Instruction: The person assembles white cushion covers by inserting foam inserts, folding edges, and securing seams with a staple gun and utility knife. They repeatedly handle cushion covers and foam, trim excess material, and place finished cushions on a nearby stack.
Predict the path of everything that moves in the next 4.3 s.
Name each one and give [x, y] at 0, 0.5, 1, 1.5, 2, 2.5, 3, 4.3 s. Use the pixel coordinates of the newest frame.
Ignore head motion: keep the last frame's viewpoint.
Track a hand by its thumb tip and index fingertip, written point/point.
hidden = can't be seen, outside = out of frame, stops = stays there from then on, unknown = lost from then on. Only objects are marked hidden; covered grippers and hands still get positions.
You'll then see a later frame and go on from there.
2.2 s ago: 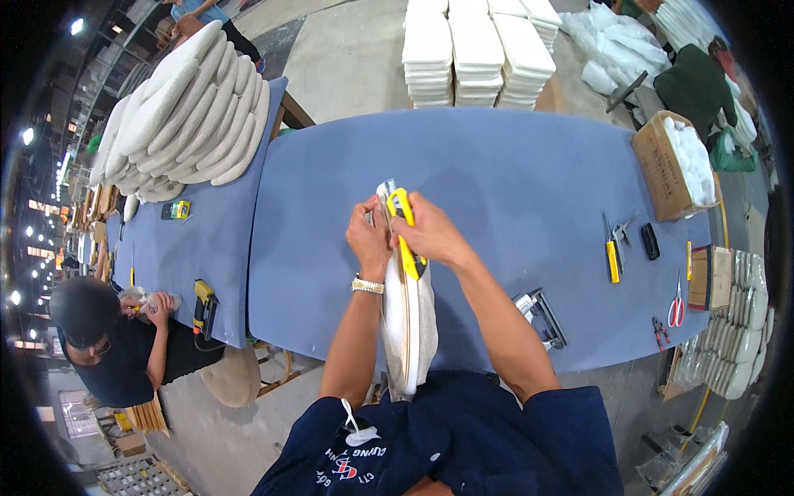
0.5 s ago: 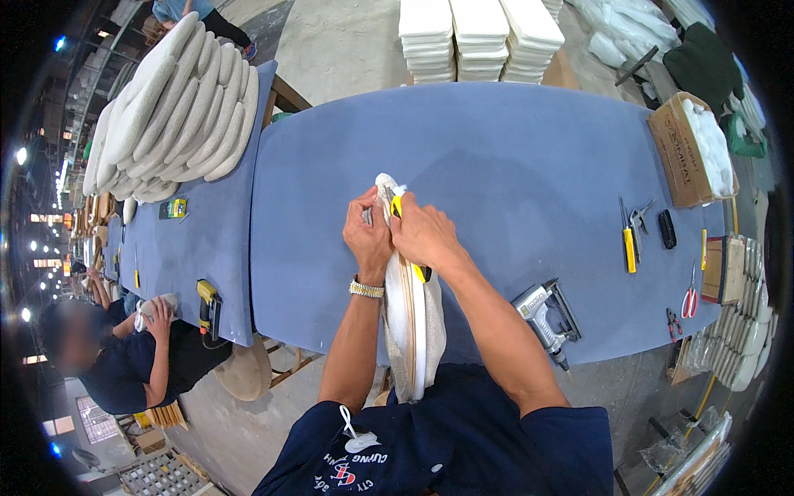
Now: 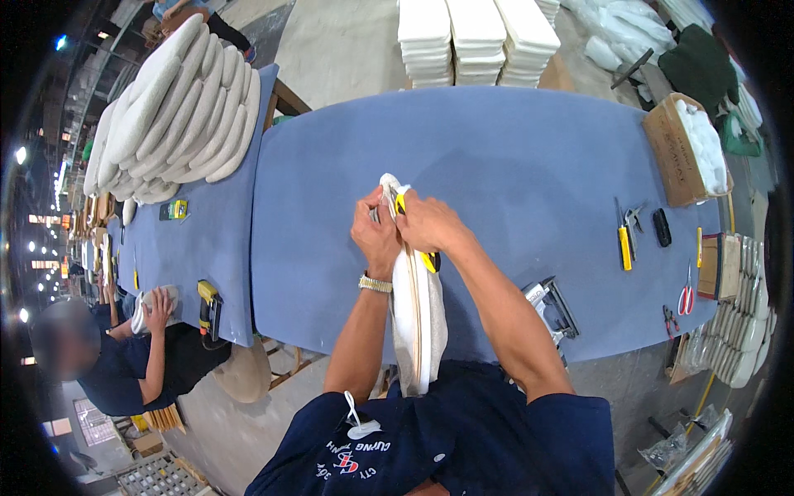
white fabric-covered cushion: [416, 298] [416, 294] [401, 295] [388, 291] [378, 294] [375, 312] [381, 276] [376, 237]
yellow utility knife: [416, 231] [417, 235] [517, 267] stops
left hand: [382, 200]/[381, 198] [373, 199]/[374, 200] [351, 287]/[351, 287] [422, 332]/[406, 298] [354, 306]/[333, 279] [350, 367]/[363, 343] outside [372, 312]/[334, 282]
right hand: [399, 218]/[413, 207] [403, 220]/[415, 209] [524, 247]/[530, 229] [503, 342]/[496, 346] [609, 347]/[616, 337] [394, 365]/[376, 314] [426, 174]/[388, 160] [431, 154]/[410, 137]

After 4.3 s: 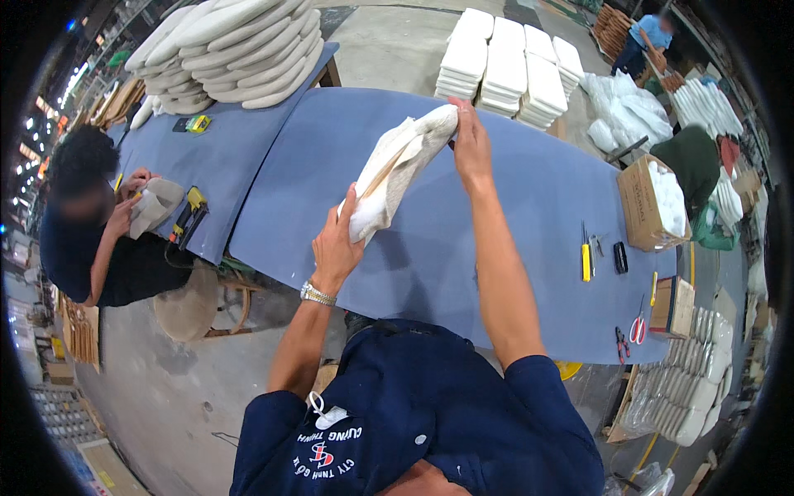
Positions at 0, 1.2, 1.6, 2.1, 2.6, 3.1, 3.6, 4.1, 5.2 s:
white fabric-covered cushion: [395, 171] [402, 265] [406, 267] [413, 276] [413, 274] [415, 275] [406, 279] stops
yellow utility knife: [493, 247] [493, 247] [493, 247] [493, 247] [489, 246] [487, 255] [472, 233] [451, 242] [450, 236]
left hand: [367, 236]/[353, 187] [443, 200]/[452, 185] [445, 193]/[445, 190] [453, 200]/[455, 194] [458, 208]/[459, 204] [457, 204]/[455, 202] [460, 208]/[461, 203] [457, 210]/[458, 207] [453, 211]/[455, 208]
right hand: [466, 108]/[451, 103] [452, 213]/[454, 218] [458, 209]/[466, 198] [465, 208]/[471, 208] [483, 225]/[497, 220] [487, 249]/[505, 245] [475, 212]/[473, 213] [453, 229]/[454, 237] [446, 227]/[449, 237]

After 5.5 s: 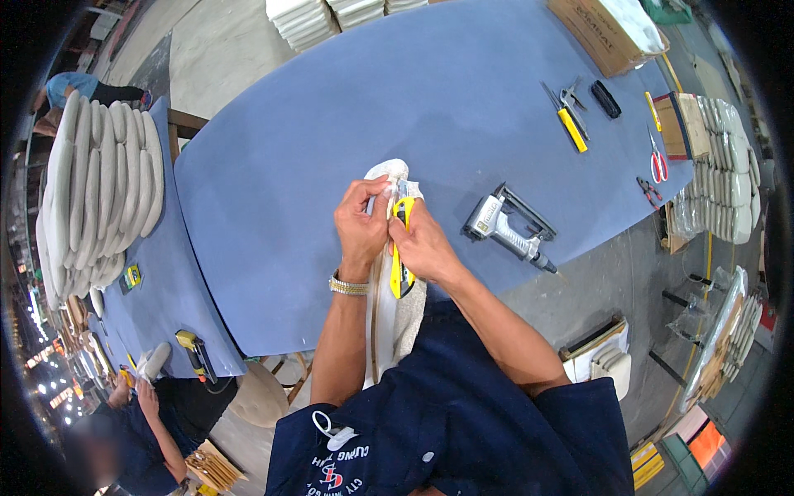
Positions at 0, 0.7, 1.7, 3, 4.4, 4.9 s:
white fabric-covered cushion: [393, 291] [391, 290] [393, 281] [383, 278] [403, 281] [401, 293]
yellow utility knife: [402, 244] [406, 248] [519, 186] stops
left hand: [386, 190]/[386, 185] [385, 184]/[384, 184] [405, 209]/[386, 175] [433, 227]/[410, 175] [418, 253]/[412, 218] [420, 247]/[418, 219]
right hand: [391, 219]/[404, 217] [390, 228]/[405, 221] [461, 175]/[463, 152] [434, 200]/[440, 190] [594, 219]/[586, 221] [436, 224]/[429, 236]

